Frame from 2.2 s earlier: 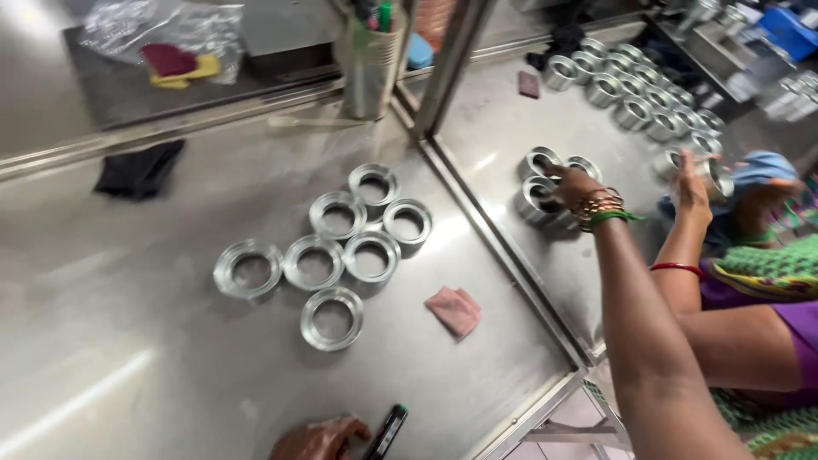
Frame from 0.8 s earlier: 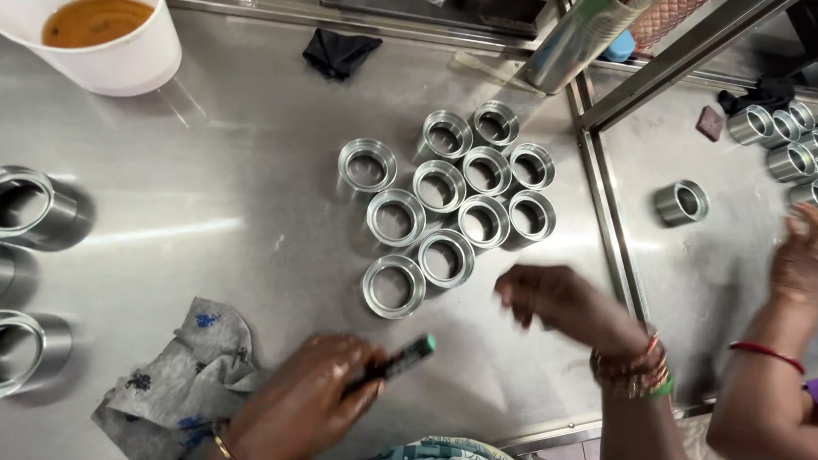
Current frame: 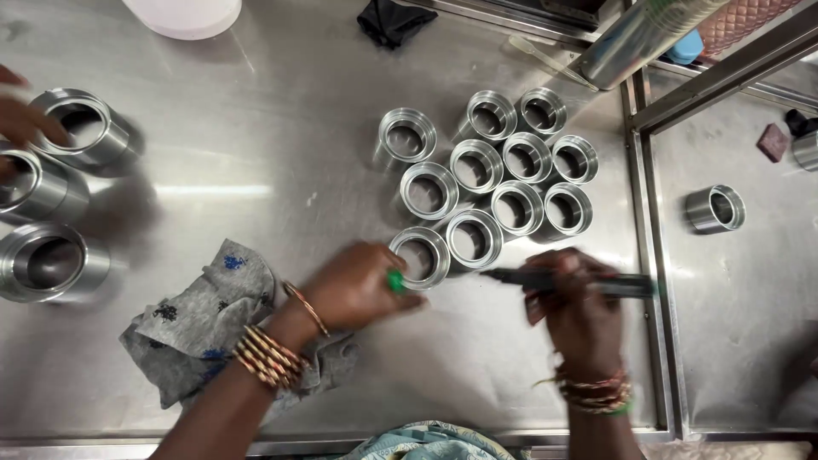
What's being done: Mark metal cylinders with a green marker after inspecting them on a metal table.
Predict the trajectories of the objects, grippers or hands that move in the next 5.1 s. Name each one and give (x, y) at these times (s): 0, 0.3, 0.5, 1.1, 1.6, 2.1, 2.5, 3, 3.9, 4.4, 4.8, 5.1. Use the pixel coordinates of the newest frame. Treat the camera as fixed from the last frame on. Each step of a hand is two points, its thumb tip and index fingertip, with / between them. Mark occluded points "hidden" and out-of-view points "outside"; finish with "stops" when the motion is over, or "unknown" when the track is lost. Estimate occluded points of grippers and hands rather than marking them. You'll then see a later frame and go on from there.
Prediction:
black marker with green end: (571, 281) (466, 261) (470, 320) (509, 255) (520, 284) (541, 231) (546, 230) (473, 185) (554, 181) (577, 191) (562, 193) (552, 182)
green marker cap: (396, 280) (330, 198) (334, 201) (340, 209) (342, 212) (343, 216) (351, 221) (354, 223) (353, 229) (352, 234) stops
left hand: (426, 293)/(392, 294) (367, 191)/(331, 216) (367, 193)/(332, 216) (374, 199)/(340, 219) (374, 205)/(340, 223) (375, 208)/(342, 227) (382, 215)/(350, 229) (386, 215)/(354, 232) (385, 219)/(352, 233) (385, 224)/(350, 240) (383, 226)/(349, 238) (382, 230)/(349, 241)
right hand: (560, 268)/(536, 274) (452, 258)/(458, 222) (442, 292)/(443, 254) (489, 257)/(496, 220) (496, 274)/(501, 237) (521, 228)/(529, 194) (525, 231)/(531, 195) (459, 190)/(459, 151) (523, 180)/(527, 145) (537, 188)/(541, 156) (540, 193)/(542, 160) (534, 183)/(539, 148)

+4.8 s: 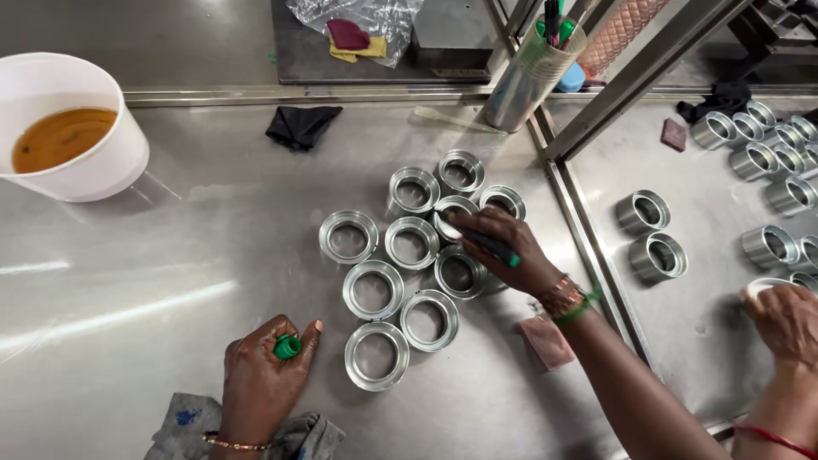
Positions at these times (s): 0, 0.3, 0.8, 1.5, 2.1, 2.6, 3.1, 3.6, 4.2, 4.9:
black marker with green end: (482, 240) (471, 232) (503, 212) (561, 231) (528, 262) (643, 247) (674, 265) (698, 268) (384, 327) outside
green marker cap: (288, 346) (287, 353) (279, 352) (279, 353) (274, 351) (261, 343) (240, 347) (252, 342) (326, 344) outside
small pink cloth: (547, 341) (547, 341) (547, 341) (547, 341) (547, 341) (547, 341) (547, 341) (547, 341) (547, 341) (545, 322)
left hand: (319, 329)/(287, 354) (319, 333)/(288, 357) (313, 332)/(284, 357) (312, 332)/(284, 360) (312, 334)/(281, 358) (304, 322)/(275, 350) (283, 323)/(264, 352) (298, 322)/(274, 347) (287, 332)/(315, 340) (423, 410)/(404, 367)
right hand: (463, 245)/(454, 215) (455, 236)/(447, 204) (486, 216)/(482, 188) (533, 233)/(532, 204) (512, 264)/(511, 236) (619, 240)/(628, 216) (646, 256)/(651, 238) (663, 259)/(670, 241) (358, 331)/(353, 329) (552, 318)/(568, 300)

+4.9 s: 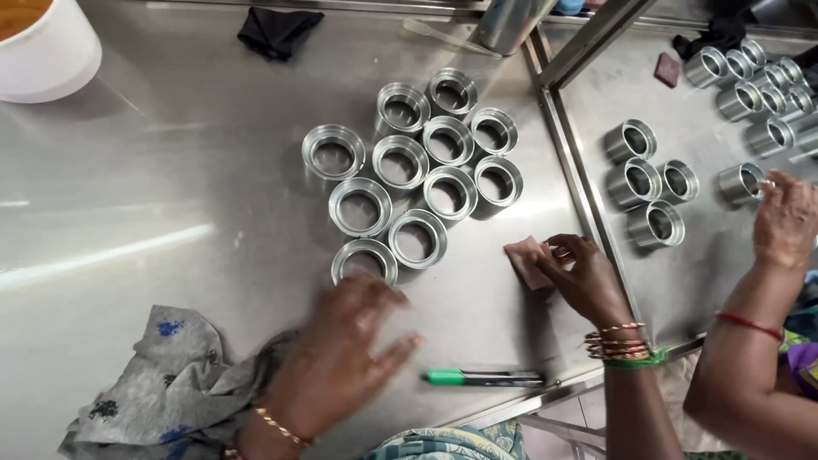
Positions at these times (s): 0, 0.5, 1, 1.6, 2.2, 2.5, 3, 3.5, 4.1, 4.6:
small pink cloth: (529, 262) (233, 37) outside (361, 133) (412, 191) (442, 225) (393, 192) (438, 198) (499, 207) hidden
shiny metal cylinder: (364, 266) (367, 267) (318, 256) (235, 236) (291, 315) (46, 306) hidden hidden outside hidden
shiny metal cylinder: (334, 152) (334, 152) (334, 152) (334, 152) (334, 152) (334, 152) (317, 188) (304, 269) outside outside
shiny metal cylinder: (360, 207) (360, 207) (360, 207) (360, 207) (360, 207) (360, 207) (360, 207) (360, 207) (360, 207) (380, 254)
left hand: (409, 336)/(390, 296) (393, 305)/(358, 226) (414, 269)/(409, 259) (313, 256)/(264, 195) (296, 302)/(258, 271) (102, 306)/(24, 260) (295, 221)/(287, 157) (288, 309)/(279, 253) (254, 249)/(216, 182) (363, 273)/(397, 231)
right hand: (537, 257)/(553, 241) (252, 39)/(261, 28) outside (381, 103)/(361, 125) (312, 264)/(287, 262) (460, 204)/(442, 184) (375, 209)/(373, 187) (256, 251)/(242, 235) (516, 185)/(498, 172) (383, 210)/(358, 203)

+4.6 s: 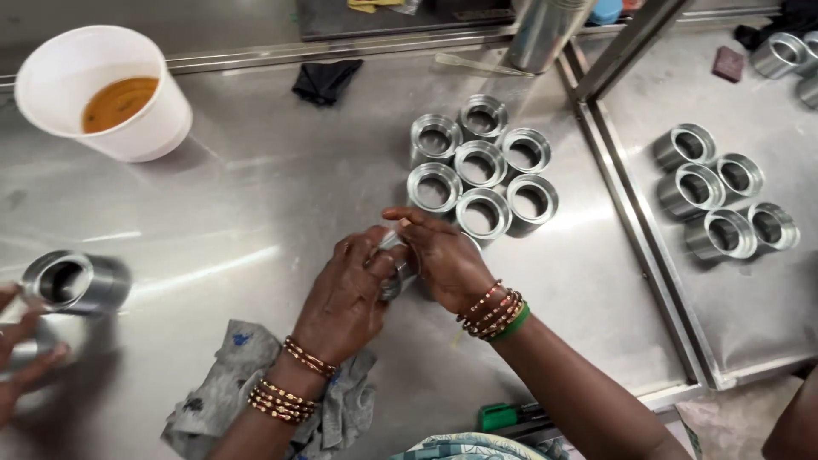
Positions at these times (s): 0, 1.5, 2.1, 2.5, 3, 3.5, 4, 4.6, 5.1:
small pink cloth: hidden hidden (522, 227) (488, 235) (444, 245) (545, 215) (530, 215) (511, 214) (524, 207)
shiny metal cylinder: (394, 262) (89, 238) (89, 238) (89, 238) (89, 238) (89, 238) hidden hidden hidden
shiny metal cylinder: hidden (412, 285) (164, 214) stops
shiny metal cylinder: (433, 188) (433, 188) (427, 194) (420, 257) (352, 269) (149, 275) stops
shiny metal cylinder: (436, 137) (436, 137) (436, 137) (436, 137) (436, 137) (436, 137) (436, 137) (437, 143) (413, 239)
shiny metal cylinder: (482, 213) (482, 213) (482, 213) (482, 213) (482, 213) (471, 223) (430, 270) (205, 257) (205, 257)
left hand: (384, 280)/(409, 241) (405, 274)/(379, 262) (437, 231)/(403, 174) (401, 277)/(435, 242) (376, 295)/(351, 240) (485, 248)/(444, 190) (410, 250)/(377, 245) (433, 161)/(437, 96) (406, 265)/(432, 214)
right hand: (403, 223)/(383, 217) (421, 244)/(395, 246) (540, 204)/(525, 188) (441, 222)/(422, 213) (465, 224)/(443, 213) (559, 200)/(553, 180) (445, 227)/(415, 224) (533, 188)/(517, 172) (430, 203)/(406, 202)

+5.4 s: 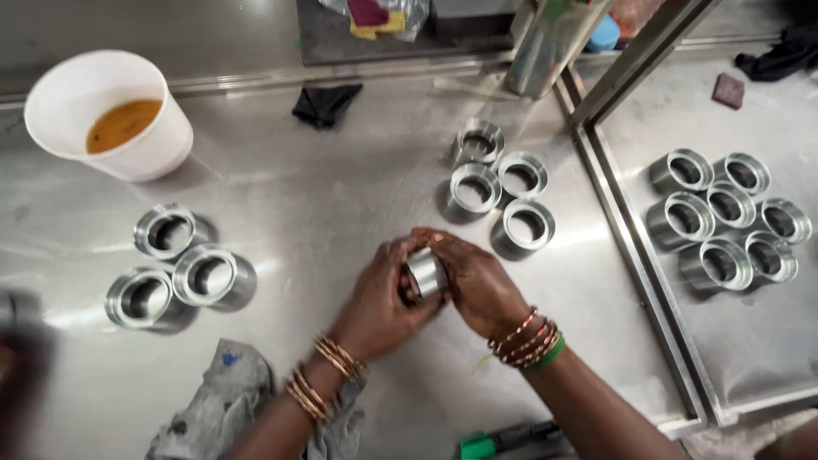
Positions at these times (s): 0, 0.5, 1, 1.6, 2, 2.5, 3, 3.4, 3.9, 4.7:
small pink cloth: (534, 229) (547, 222) (529, 231) (507, 240) (520, 238) (551, 263) (488, 281) (438, 295) (600, 246) (488, 286)
shiny metal cylinder: (171, 233) (171, 233) (171, 233) (171, 233) outside hidden hidden hidden hidden hidden
shiny metal cylinder: (424, 272) (208, 207) (208, 207) (208, 207) outside hidden hidden hidden hidden hidden
shiny metal cylinder: (479, 143) (479, 143) (479, 143) (479, 143) (479, 143) (460, 209) (435, 294) (394, 296) (175, 297) (175, 297)
shiny metal cylinder: (474, 189) (476, 191) (420, 287) (254, 225) (128, 272) (76, 287) (76, 287) (76, 287) hidden hidden
shiny metal cylinder: (211, 277) (211, 277) (211, 277) (211, 277) (22, 354) (53, 354) (53, 354) (53, 354) hidden hidden
shiny metal cylinder: (525, 226) (525, 226) (525, 226) (525, 226) (525, 226) (525, 226) (525, 226) (525, 226) (533, 224) (478, 271)
left hand: (444, 301)/(421, 238) (487, 224)/(459, 163) (431, 281)/(401, 250) (296, 236)/(252, 187) (185, 258)/(104, 224) (494, 178)/(495, 155) (437, 322)/(435, 256) (411, 312)/(392, 266) (547, 254)/(497, 197) (471, 300)/(453, 254)
right hand: (439, 236)/(412, 234) (576, 200)/(561, 182) (439, 239)/(415, 237) (531, 213)/(512, 198) (539, 211)/(519, 199) (574, 240)/(555, 224) (441, 251)/(413, 245) (457, 279)/(436, 261) (628, 228)/(616, 209) (507, 258)/(480, 247)

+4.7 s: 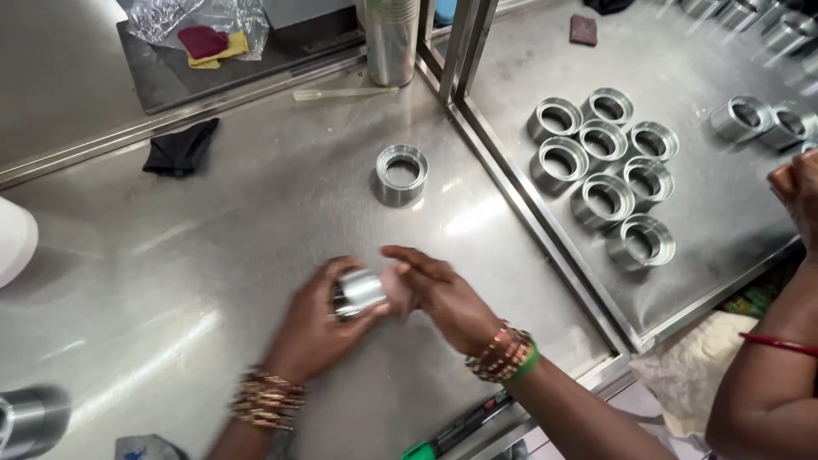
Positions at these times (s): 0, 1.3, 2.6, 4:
small pink cloth: (399, 289) hidden (435, 210) hidden
shiny metal cylinder: (401, 174) (389, 270) hidden hidden
shiny metal cylinder: (360, 293) (99, 316) hidden hidden
shiny metal cylinder: (560, 162) (560, 162) (406, 203) hidden
left hand: (383, 309)/(358, 263) (408, 297)/(385, 249) (383, 242)/(412, 190) (547, 133)/(551, 88)
right hand: (409, 257)/(385, 249) (410, 235)/(386, 233) (445, 199)/(433, 180) (425, 229)/(415, 220)

